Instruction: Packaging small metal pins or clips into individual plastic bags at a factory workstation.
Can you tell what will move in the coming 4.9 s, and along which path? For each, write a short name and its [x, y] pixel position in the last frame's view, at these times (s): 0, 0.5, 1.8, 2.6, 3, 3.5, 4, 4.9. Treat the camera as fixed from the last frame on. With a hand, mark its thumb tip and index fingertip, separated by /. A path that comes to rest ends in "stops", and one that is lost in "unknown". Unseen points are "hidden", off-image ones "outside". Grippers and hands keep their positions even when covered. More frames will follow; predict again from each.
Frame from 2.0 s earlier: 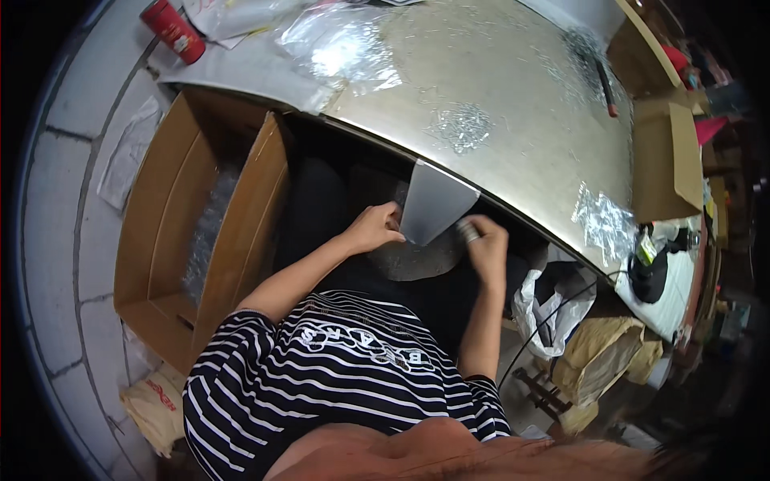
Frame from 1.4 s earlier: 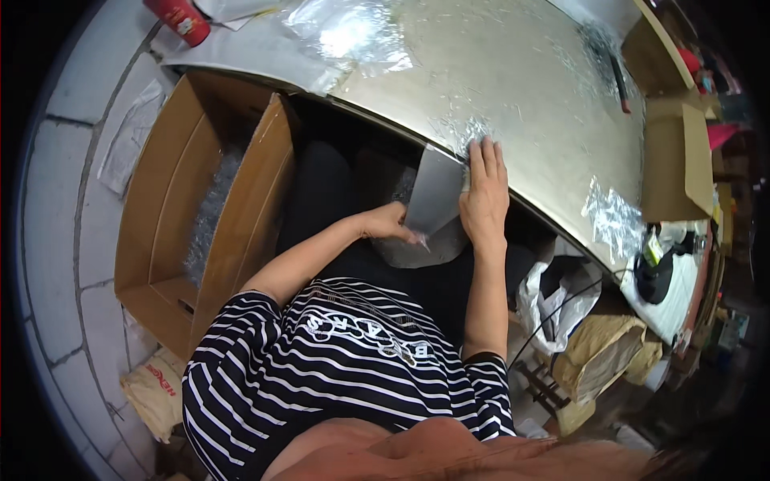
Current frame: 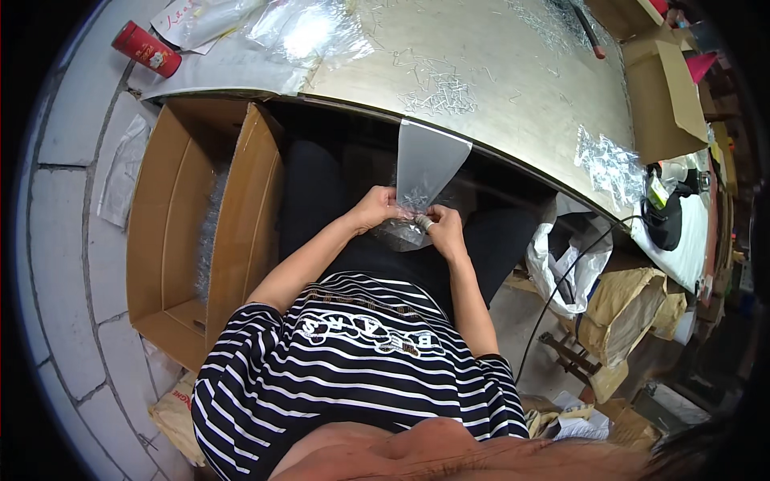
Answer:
pile of small metal pins: [443, 94] [443, 94] [443, 94] [435, 75] [481, 79] [411, 201] hidden hidden
left hand: [406, 217]/[413, 205] [406, 215]/[412, 201] [407, 213]/[408, 213] [405, 192]/[408, 175] [409, 182]/[419, 183] [378, 168]/[410, 199] [413, 217]/[419, 215] [371, 94]/[357, 60]
right hand: [420, 220]/[423, 216] [419, 224]/[419, 220] [420, 229]/[415, 222] [423, 86]/[415, 61] [481, 62]/[482, 48] [456, 163]/[451, 142] [427, 215]/[417, 196] [557, 76]/[557, 55]

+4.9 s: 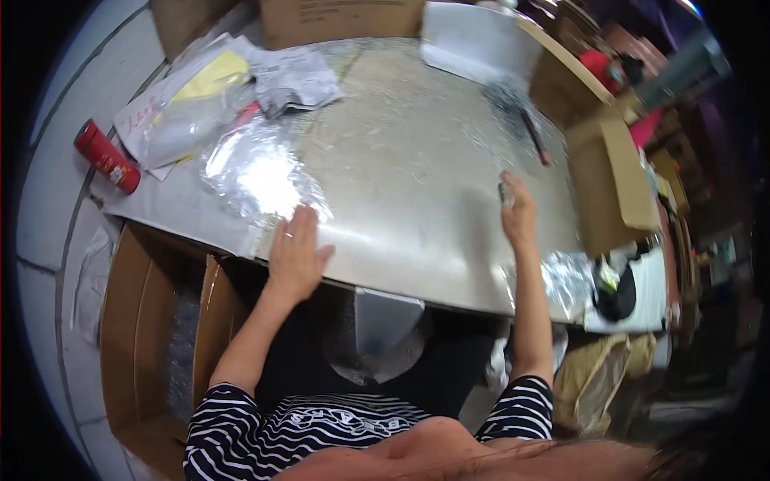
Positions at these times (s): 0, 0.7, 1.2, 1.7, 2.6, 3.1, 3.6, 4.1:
small clear plastic bag: [306, 207] [324, 273] [375, 351] [387, 360] [376, 346] [368, 346] [372, 355] [375, 372]
pile of small metal pins: hidden [425, 196] [430, 244] [430, 244] [439, 239] [384, 291] [372, 356] hidden
left hand: [330, 249]/[316, 213] [323, 261]/[324, 258] [371, 327]/[377, 322] [377, 350]/[376, 344] [368, 337]/[366, 322] [337, 308]/[362, 334] [352, 331]/[378, 340] [372, 354]/[380, 351]
right hand: [510, 198]/[511, 176] [434, 196]/[440, 175] [380, 325]/[385, 330] [388, 351]/[387, 333] [454, 251]/[455, 233] [398, 290]/[392, 268] [398, 353]/[387, 336] [381, 362]/[382, 349]

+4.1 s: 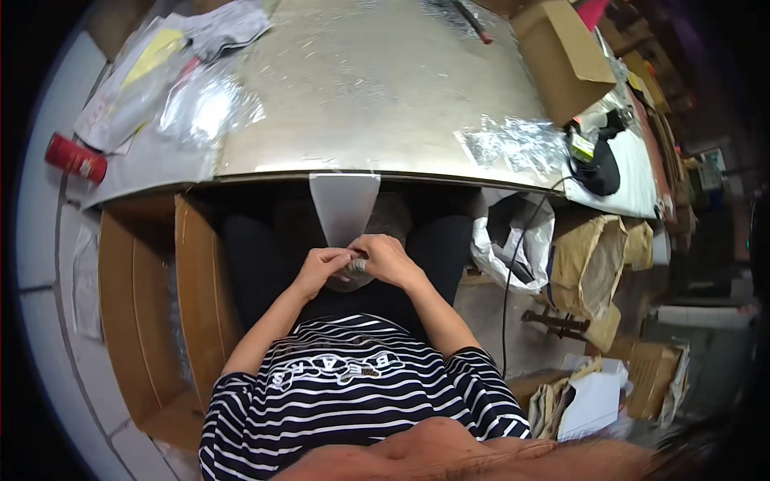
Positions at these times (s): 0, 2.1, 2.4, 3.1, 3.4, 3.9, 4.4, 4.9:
small clear plastic bag: hidden [349, 206] [345, 253] [348, 247] [346, 250] [353, 256] [344, 262] [352, 257]
pile of small metal pins: hidden [377, 109] [377, 109] [377, 109] [357, 120] [353, 250] hidden hidden
left hand: [345, 254]/[354, 251] [335, 207]/[338, 207] [337, 227]/[342, 222] [331, 240]/[322, 230] [333, 225]/[339, 222] [322, 228]/[354, 240] [351, 270]/[354, 254] [330, 231]/[353, 233]
right hand: [354, 258]/[353, 245] [354, 210]/[357, 217] [351, 234]/[352, 207] [396, 152]/[399, 146] [348, 123]/[350, 97] [380, 210]/[367, 196] [357, 252]/[342, 242] [363, 244]/[360, 237]

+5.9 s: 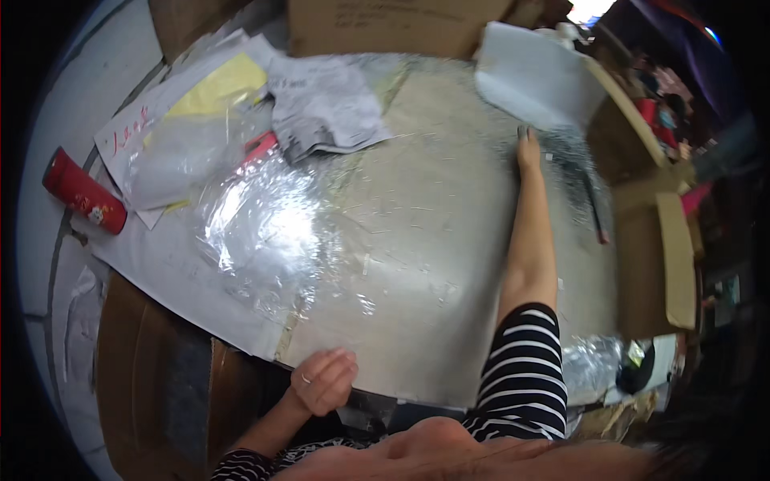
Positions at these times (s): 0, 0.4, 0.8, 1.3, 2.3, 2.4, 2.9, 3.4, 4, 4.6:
small clear plastic bag: [349, 301] [355, 303] [333, 368] [390, 438] [398, 418] [397, 415] [394, 423] [391, 435] [391, 442] [390, 427]
pile of small metal pins: hidden [427, 191] [463, 314] [486, 351] [473, 322] [465, 330] [483, 298] stops
left hand: [343, 373]/[352, 368] [382, 371]/[367, 330] [342, 363]/[343, 363] [380, 434]/[381, 424] [392, 404]/[389, 392] [387, 403]/[392, 405] [376, 404]/[403, 413] [391, 440]/[395, 420] [392, 422]/[409, 426] [380, 426]/[390, 409]
right hand: [510, 124]/[520, 120] [413, 183]/[420, 153] [469, 308]/[485, 277] [396, 433]/[402, 432] [458, 362]/[462, 331] [447, 380]/[449, 350] [454, 445]/[449, 432] [405, 444]/[397, 431] [413, 436]/[411, 428] [419, 435]/[421, 421]

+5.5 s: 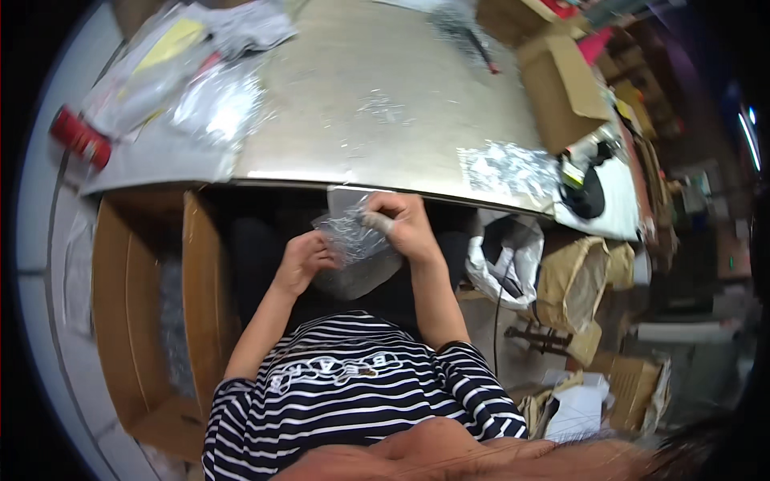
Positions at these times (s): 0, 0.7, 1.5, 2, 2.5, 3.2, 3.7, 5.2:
small clear plastic bag: [350, 233] [492, 170] hidden hidden hidden hidden hidden hidden
small clear plastic bag: hidden hidden [262, 128] [312, 154] [344, 200] [334, 222] [351, 221] [362, 272]
small clear plastic bag: hidden hidden hidden hidden hidden [342, 259] [339, 272] [341, 284]
pile of small metal pins: [381, 107] [381, 107] [342, 114] [381, 145] [392, 152] stops
left hand: [321, 242]/[336, 238] [330, 241]/[341, 242] [303, 161]/[290, 134] [315, 187]/[315, 175] [324, 179]/[325, 193] [338, 244]/[338, 245] [338, 263]/[339, 258] [341, 266]/[336, 262]
right hand: [369, 220]/[373, 220] [492, 169]/[498, 157] [340, 120]/[333, 98] [379, 148]/[374, 124] [366, 208]/[368, 179] [359, 209]/[345, 202] [357, 210]/[355, 199] [379, 260]/[377, 254]

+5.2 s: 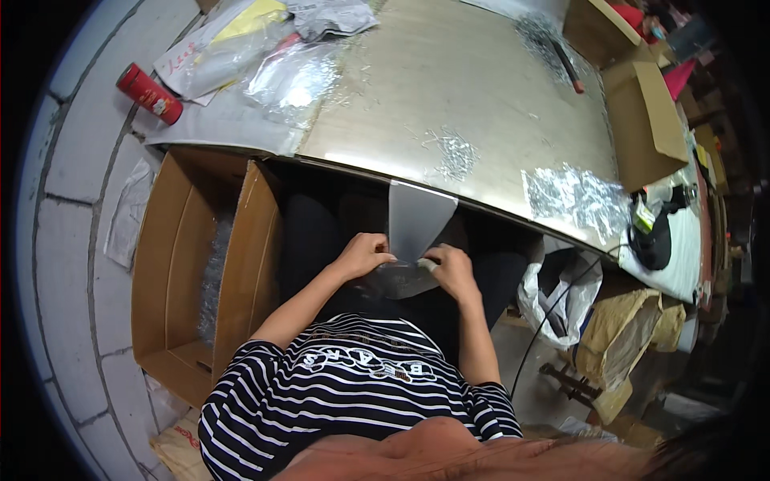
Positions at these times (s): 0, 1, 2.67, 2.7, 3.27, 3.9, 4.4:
small clear plastic bag: [405, 272] [403, 255] [394, 270] [394, 270] [425, 238] [542, 209] [544, 183]
small clear plastic bag: [383, 279] [384, 266] [383, 297] [384, 296] [385, 277] [320, 255] [342, 222]
pile of small metal pins: [454, 154] [439, 138] hidden hidden hidden hidden hidden
left hand: [387, 261]/[383, 256] [397, 239]/[395, 237] [396, 278]/[405, 267] [397, 276]/[405, 267] [393, 266]/[395, 269] [324, 244]/[331, 256] [331, 205]/[342, 218]
right hand: [425, 263]/[425, 257] [441, 115]/[430, 95] [418, 253]/[416, 239] [414, 255]/[412, 242] [434, 209]/[436, 211] [536, 172]/[532, 170] [551, 181]/[556, 181]

